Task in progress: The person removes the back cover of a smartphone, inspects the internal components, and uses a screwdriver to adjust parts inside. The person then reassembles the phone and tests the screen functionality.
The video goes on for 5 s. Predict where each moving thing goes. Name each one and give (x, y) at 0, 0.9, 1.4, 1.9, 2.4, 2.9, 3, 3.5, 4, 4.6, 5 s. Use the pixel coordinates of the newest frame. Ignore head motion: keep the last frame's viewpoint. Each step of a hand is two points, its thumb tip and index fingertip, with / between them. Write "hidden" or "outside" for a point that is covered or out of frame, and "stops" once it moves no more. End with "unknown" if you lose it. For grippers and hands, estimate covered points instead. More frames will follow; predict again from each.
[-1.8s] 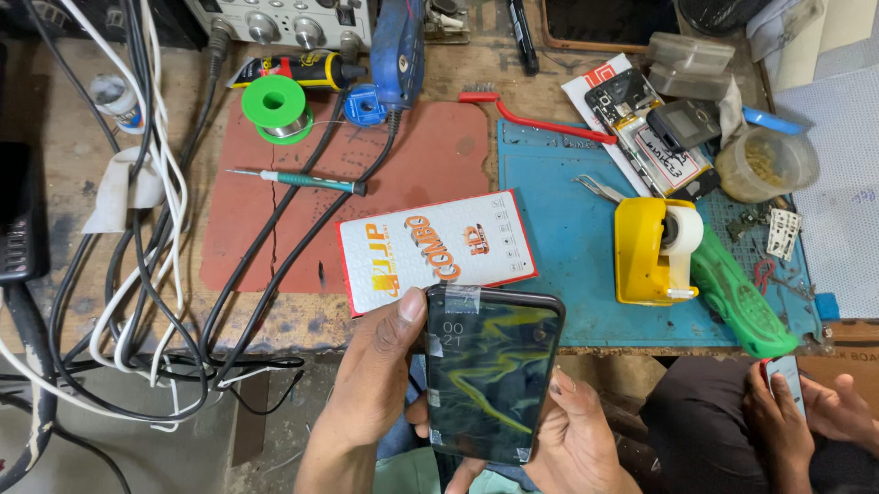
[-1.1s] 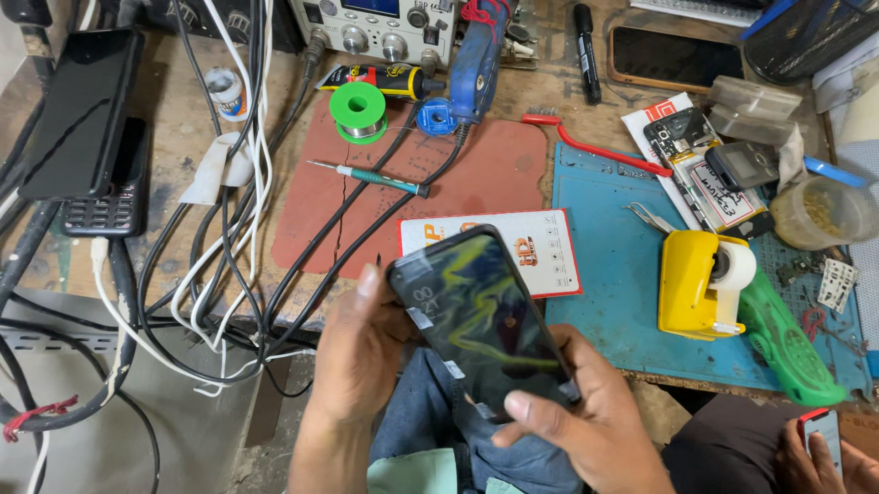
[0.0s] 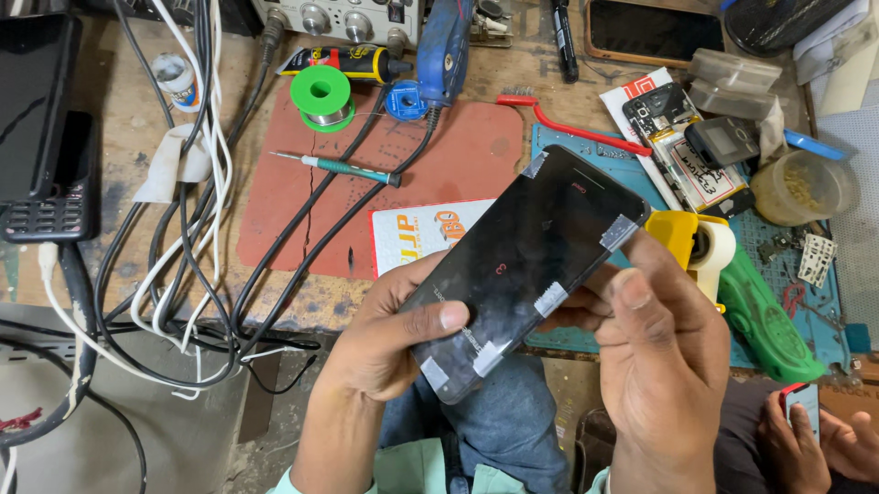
black smartphone with taped edges: (519, 272) (531, 304) (541, 308) (559, 322) (524, 275) (525, 273) (525, 273) (520, 273) (526, 286) (542, 303) (541, 317)
left hand: (457, 315)/(488, 256) (438, 359)/(490, 283) (436, 301)/(512, 297) (481, 327)/(544, 316) (446, 282)/(497, 255) (447, 287)/(500, 254) (446, 285)/(500, 252) (440, 288)/(496, 247) (444, 296)/(511, 260) (462, 311)/(525, 272) (465, 316)/(528, 288)
right hand: (641, 282)/(604, 217) (677, 268)/(642, 220) (691, 272)/(654, 226) (701, 294)/(656, 235) (520, 394)/(574, 248) (526, 390)/(580, 254) (528, 393)/(575, 251) (519, 397)/(569, 246) (647, 338)/(640, 208) (710, 340)/(636, 205) (638, 264)/(644, 233)

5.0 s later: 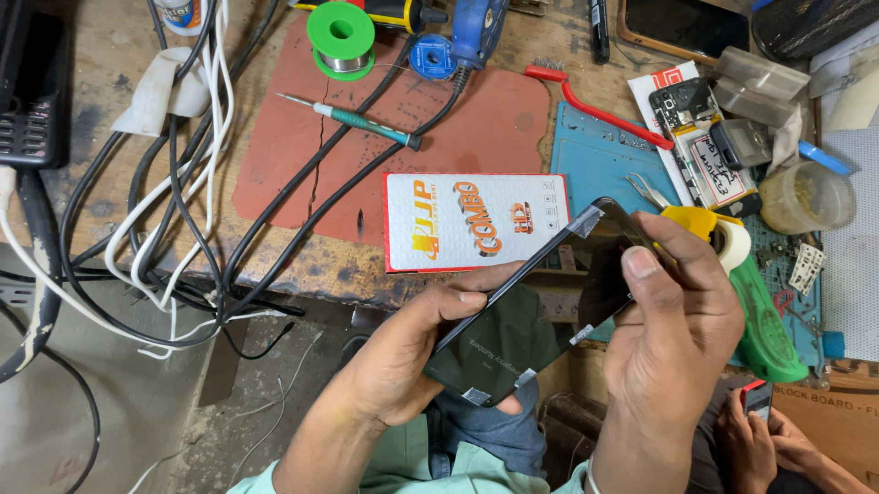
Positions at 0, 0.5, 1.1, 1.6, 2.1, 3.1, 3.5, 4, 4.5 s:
black smartphone with taped edges: (543, 302) (480, 235) (461, 284) (482, 304) (476, 309) (467, 331) (469, 331) (446, 309) (454, 315)
left hand: (468, 295)/(531, 272) (295, 231)/(439, 197) (360, 234)/(495, 221) (388, 240)/(527, 242) (384, 242)/(471, 224) (375, 255)/(453, 286) (377, 253)/(453, 281) (343, 224)/(423, 239) (350, 224)/(436, 227)
right hand: (645, 259)/(652, 228) (603, 316)/(612, 243) (511, 388)/(531, 298) (571, 403)/(597, 266) (579, 310)/(477, 279) (551, 309)/(444, 297) (557, 307)/(441, 305) (492, 432)/(449, 314) (531, 420)/(452, 319)

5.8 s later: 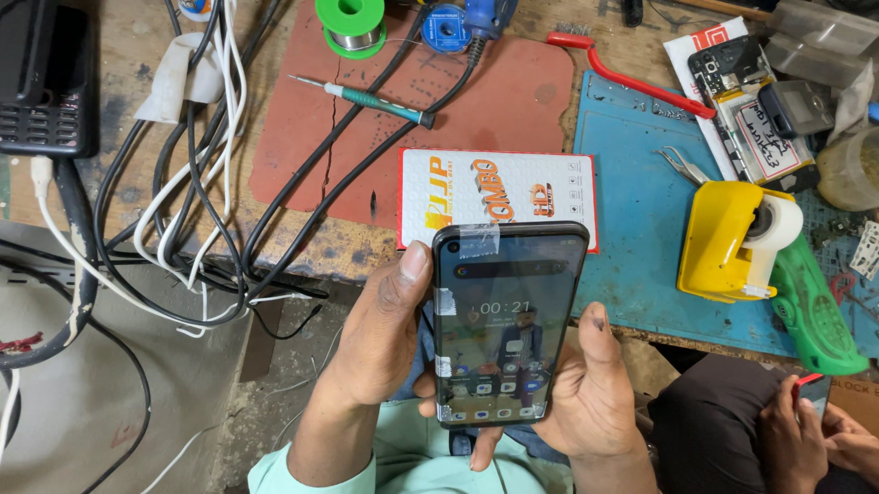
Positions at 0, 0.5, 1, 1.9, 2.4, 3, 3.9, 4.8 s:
black smartphone with taped edges: (504, 324) (515, 322) (513, 322) (468, 294) (453, 294) (463, 309) (470, 303) (466, 309)
left hand: (407, 251)/(489, 286) (310, 213)/(438, 202) (291, 211)/(415, 194) (507, 357)/(399, 198) (500, 369)/(388, 206) (499, 398)/(411, 207) (509, 373)/(401, 204) (505, 376)/(394, 209)
right hand: (610, 307)/(465, 304) (606, 303)/(467, 306) (608, 302)/(467, 306) (598, 343)/(491, 295) (545, 359)/(537, 322) (529, 380)/(529, 342) (527, 352)/(529, 329) (530, 338)/(539, 313)

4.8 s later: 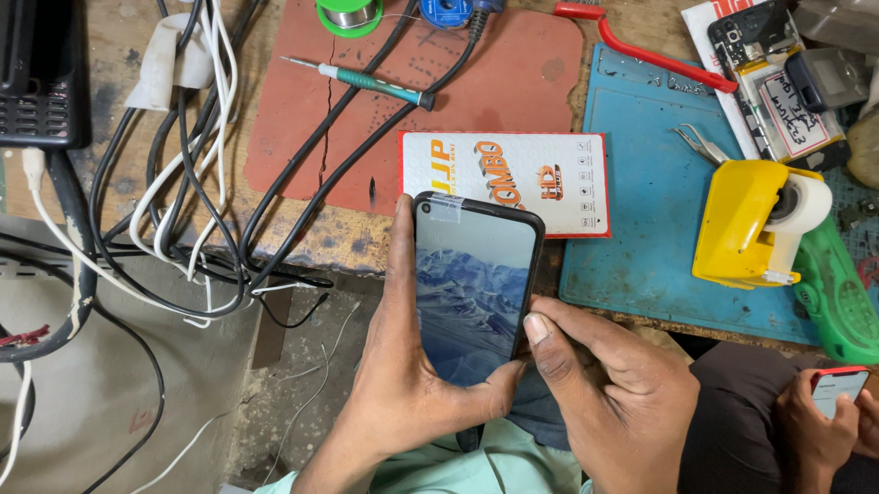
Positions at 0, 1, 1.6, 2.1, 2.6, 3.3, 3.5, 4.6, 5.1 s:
black smartphone with taped edges: (471, 298) (491, 311) (451, 303) (470, 313) (466, 321) (463, 323) (492, 341) (495, 238) (492, 250)
left hand: (511, 366)/(396, 195) (516, 377)/(407, 212) (507, 374)/(365, 197) (525, 380)/(372, 206) (527, 385)/(361, 229) (533, 402)/(364, 222) (502, 457)/(462, 233) (541, 286)/(544, 241) (531, 296)/(533, 264)
right hand: (537, 327)/(547, 301) (532, 340)/(554, 310) (517, 390)/(543, 329) (522, 353)/(544, 318) (524, 370)/(552, 335) (515, 388)/(554, 357) (606, 380)/(645, 284) (553, 294)/(572, 265) (553, 303)/(568, 281)

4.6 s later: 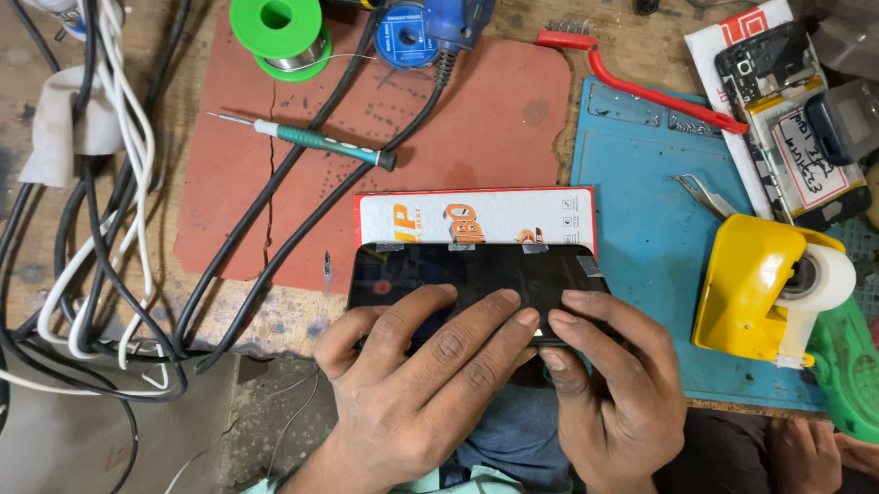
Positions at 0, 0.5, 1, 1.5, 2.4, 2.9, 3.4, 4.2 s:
black smartphone with taped edges: (477, 292) (473, 304) (558, 340) (549, 153) (501, 218) (504, 221) (525, 217) (481, 244)
left hand: (527, 356)/(530, 309) (517, 363)/(517, 330) (483, 402)/(456, 231) (480, 293)/(452, 171) (385, 125)/(438, 149) (387, 149)/(443, 136) (508, 266)/(471, 123) (349, 143)/(445, 146)
right hand: (541, 347)/(562, 317) (541, 358)/(557, 335) (567, 399)/(592, 399) (689, 289)/(614, 144) (523, 357)/(546, 195) (511, 347)/(540, 194) (536, 347)/(539, 206) (613, 325)/(509, 228)

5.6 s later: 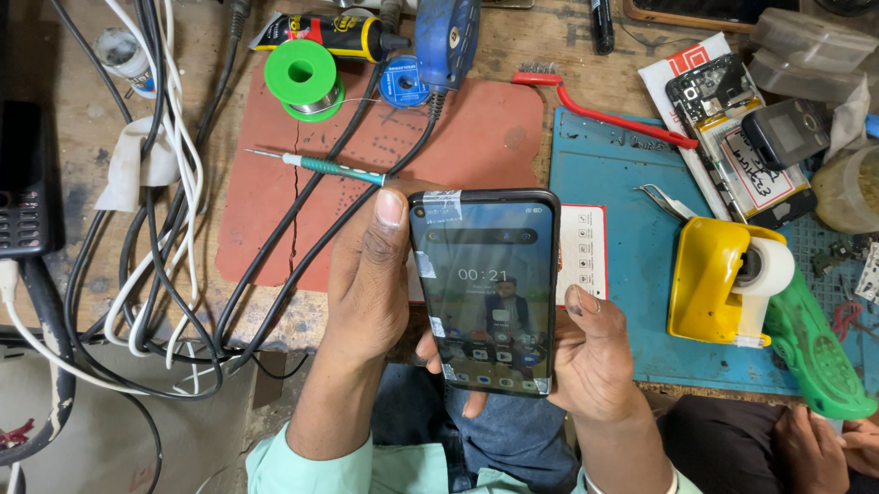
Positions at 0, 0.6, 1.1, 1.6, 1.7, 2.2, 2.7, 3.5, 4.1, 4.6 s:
black smartphone with taped edges: (489, 292) (496, 292) (510, 290) (520, 283) (515, 283) (474, 247) (515, 277) (511, 270) (452, 238) (466, 259)
left hand: (379, 202)/(455, 220) (388, 197)/(459, 206) (443, 283)/(465, 224) (476, 313)/(477, 219) (447, 253)/(467, 219) (324, 193)/(431, 177) (422, 222)/(481, 211) (415, 208)/(471, 197) (476, 277)/(403, 140) (496, 303)/(439, 184)
right hand: (586, 286)/(456, 276) (604, 277)/(464, 274) (615, 283)/(521, 260) (621, 269)/(528, 246) (616, 278)/(497, 259) (506, 350)/(488, 245) (589, 278)/(490, 246) (621, 276)/(490, 244) (561, 362)/(545, 310) (527, 358)/(560, 307)

